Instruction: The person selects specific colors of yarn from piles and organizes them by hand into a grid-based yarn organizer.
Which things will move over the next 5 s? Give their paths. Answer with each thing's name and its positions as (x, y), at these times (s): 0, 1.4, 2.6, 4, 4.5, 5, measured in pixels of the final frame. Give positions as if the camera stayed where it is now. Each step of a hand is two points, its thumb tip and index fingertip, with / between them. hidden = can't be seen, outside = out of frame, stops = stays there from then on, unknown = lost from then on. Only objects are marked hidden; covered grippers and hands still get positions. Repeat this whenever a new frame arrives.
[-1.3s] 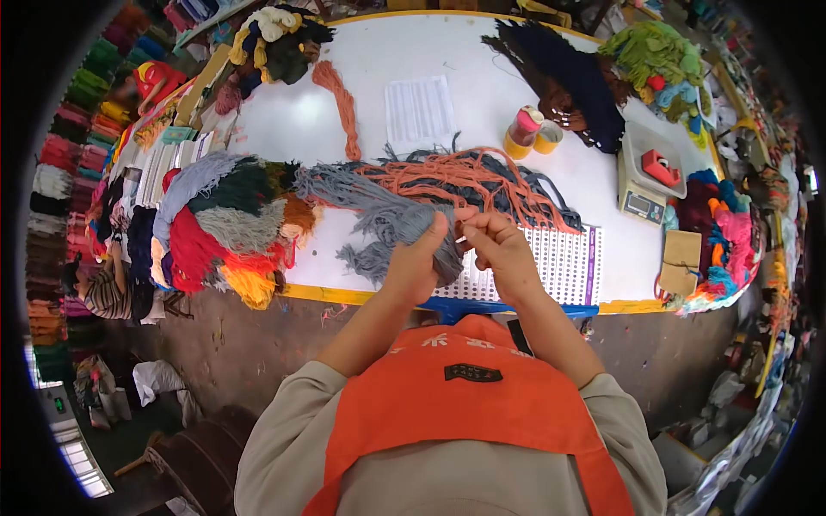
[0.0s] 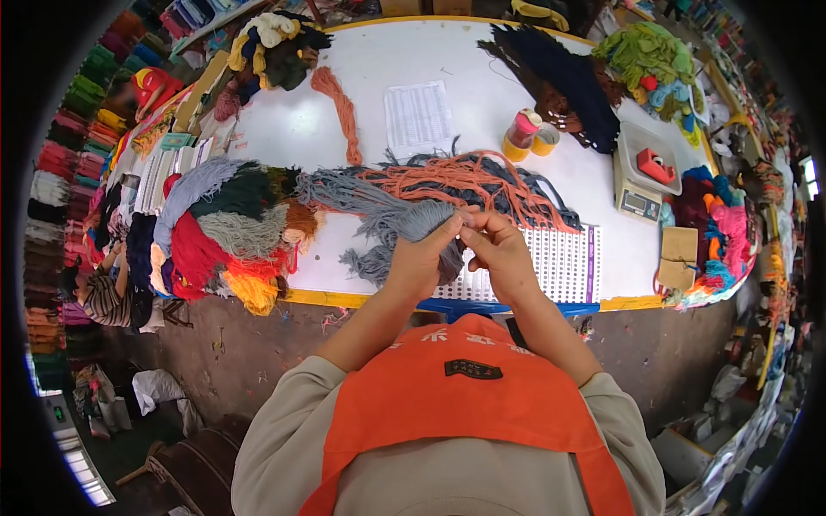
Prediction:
grey-blue yarn bundle: (407, 228) (403, 227) (417, 213) (442, 227) (456, 213) (441, 211)
thin bunch of grey-blue yarn strands: hidden hidden (503, 232) (575, 243) (575, 240) (488, 213)
left hand: (452, 215)/(467, 214) (450, 218)/(463, 213) (457, 207)/(467, 211) (507, 225)/(504, 233) (507, 220)/(509, 221) (452, 196)/(451, 201)
right hand: (466, 229)/(467, 227) (473, 227)/(473, 227) (523, 243)/(520, 249) (516, 228)/(518, 224) stops

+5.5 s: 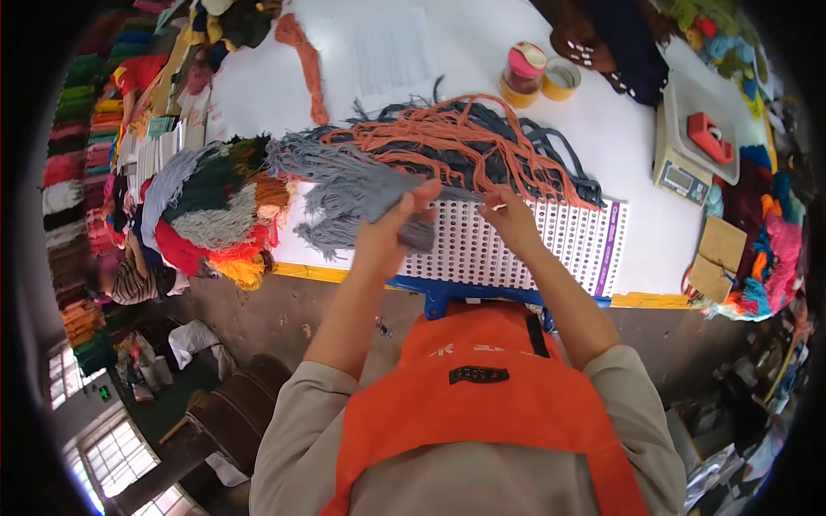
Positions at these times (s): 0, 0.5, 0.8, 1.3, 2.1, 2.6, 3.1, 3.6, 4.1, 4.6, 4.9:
grey-blue yarn bundle: (368, 206) (317, 278) (301, 295) (290, 306) (295, 301) (303, 297) (313, 305) (322, 287) (340, 226) (397, 210) (405, 210)
left hand: (401, 194)/(426, 186) (361, 271)/(398, 244) (344, 289)/(376, 271) (335, 298)/(361, 294) (312, 280)/(373, 276) (322, 280)/(384, 272) (366, 308)/(416, 281) (376, 275)/(403, 274) (247, 215)/(248, 212) (495, 200)/(498, 205) (502, 211)/(497, 217)
right hand: (482, 211)/(490, 204) (405, 277)/(404, 272) (379, 302)/(378, 293) (379, 312)/(378, 310) (389, 308)/(388, 299) (405, 307)/(404, 297) (396, 311)/(395, 297) (423, 310)/(418, 312) (723, 259)/(722, 260) (526, 204)/(528, 200) (521, 207)/(523, 202)

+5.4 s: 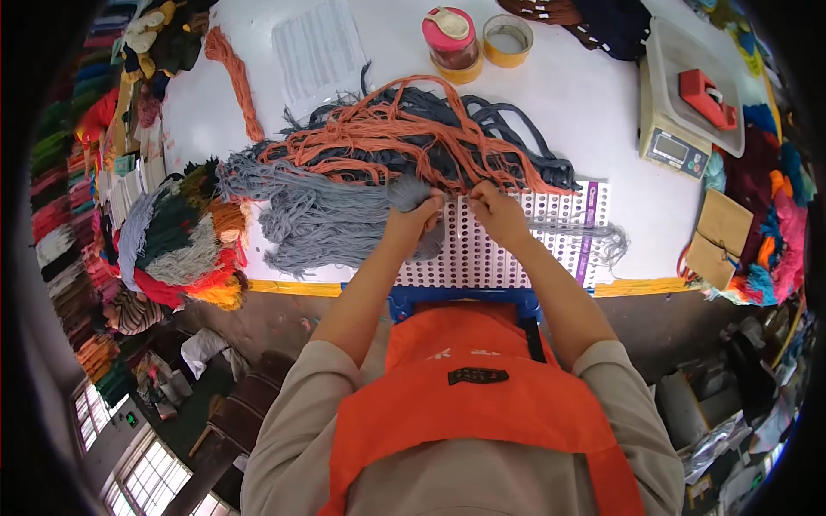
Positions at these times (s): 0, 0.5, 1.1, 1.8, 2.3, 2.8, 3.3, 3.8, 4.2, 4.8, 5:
grey-blue yarn bundle: (351, 222) (340, 222) (274, 275) (226, 372) (227, 368) (228, 373) (235, 366) (235, 375) (234, 376) (236, 379) (237, 370)
thin bunch of grey-blue yarn strands: (558, 228) (449, 201) hidden hidden hidden hidden hidden hidden hidden hidden hidden
left hand: (437, 199)/(441, 200) (413, 206)/(413, 217) (303, 254)/(339, 229) (243, 373)/(271, 364) (254, 377)/(270, 359) (255, 384)/(272, 360) (256, 372)/(282, 351) (263, 390)/(293, 361) (267, 388)/(288, 368) (271, 394)/(287, 373) (264, 377)/(278, 355)
right hand: (473, 203)/(477, 198) (468, 212)/(473, 198) (393, 247)/(395, 239) (293, 381)/(295, 372) (283, 380)/(284, 371) (283, 379)/(283, 371) (291, 378)/(290, 372) (293, 387)/(291, 373) (297, 381)/(296, 373) (297, 385)/(295, 370) (292, 405)/(295, 397)

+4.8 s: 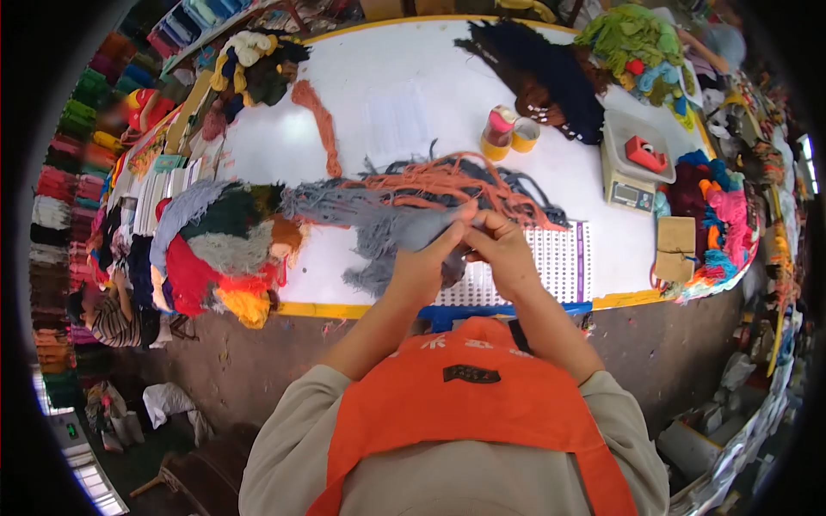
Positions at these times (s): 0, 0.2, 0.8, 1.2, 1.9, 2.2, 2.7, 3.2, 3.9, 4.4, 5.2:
grey-blue yarn bundle: (403, 235) (404, 230) (354, 255) (348, 236) (423, 235) (423, 236) (436, 224) (427, 224) (432, 201) (419, 236) (420, 260)
thin bunch of grey-blue yarn strands: hidden hidden (550, 252) (593, 252) (569, 241) (569, 244) (569, 241) (501, 226) hidden hidden hidden
left hand: (454, 224)/(469, 211) (447, 218)/(459, 207) (266, 231)/(266, 227) (398, 217)/(408, 213) (503, 232)/(496, 239) (496, 236)/(492, 241) (496, 220)/(496, 226) (481, 220)/(478, 228) (464, 189)/(474, 184) (471, 219)/(486, 213) (472, 242)/(496, 234)
right hand: (465, 230)/(463, 224) (468, 234)/(464, 237) (651, 231)/(652, 230) (621, 216)/(615, 217) (514, 228)/(514, 225) (515, 227)/(517, 223) (514, 228)/(516, 227) (510, 236)/(513, 229) (504, 208)/(502, 205) (491, 230)/(489, 231) (490, 256)/(486, 254)

